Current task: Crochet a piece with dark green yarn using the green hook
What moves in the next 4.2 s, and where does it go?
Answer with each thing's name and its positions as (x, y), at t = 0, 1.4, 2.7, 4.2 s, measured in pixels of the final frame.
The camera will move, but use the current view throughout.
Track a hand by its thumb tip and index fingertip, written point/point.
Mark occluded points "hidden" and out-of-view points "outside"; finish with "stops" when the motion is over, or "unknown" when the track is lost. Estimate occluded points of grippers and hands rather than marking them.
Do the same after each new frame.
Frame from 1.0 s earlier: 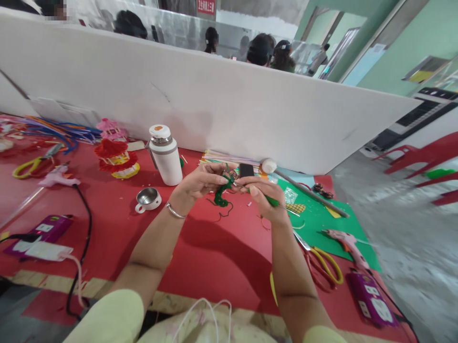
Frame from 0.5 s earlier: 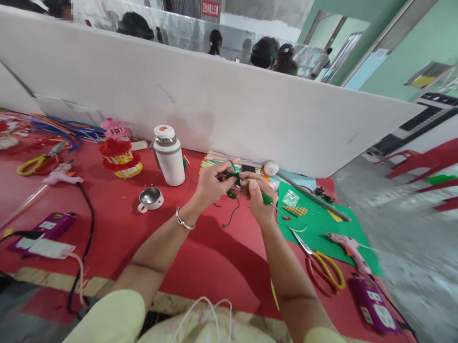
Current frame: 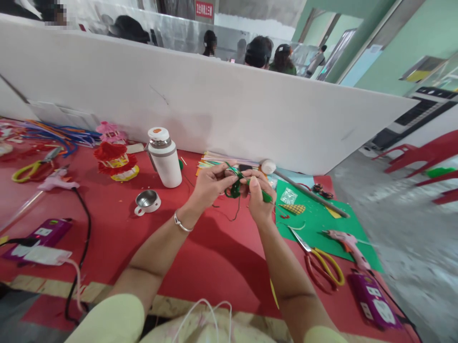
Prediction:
dark green crocheted yarn piece: (235, 185) (223, 194) (232, 186) (231, 189)
green crochet hook: (262, 192) (261, 195) (264, 185) (250, 181)
left hand: (237, 178)/(237, 167) (227, 181)/(234, 172) (236, 176)/(236, 171) (235, 172)/(229, 174)
right hand: (252, 179)/(239, 183) (247, 187)/(237, 187) (255, 172)/(242, 177) (238, 181)/(236, 182)

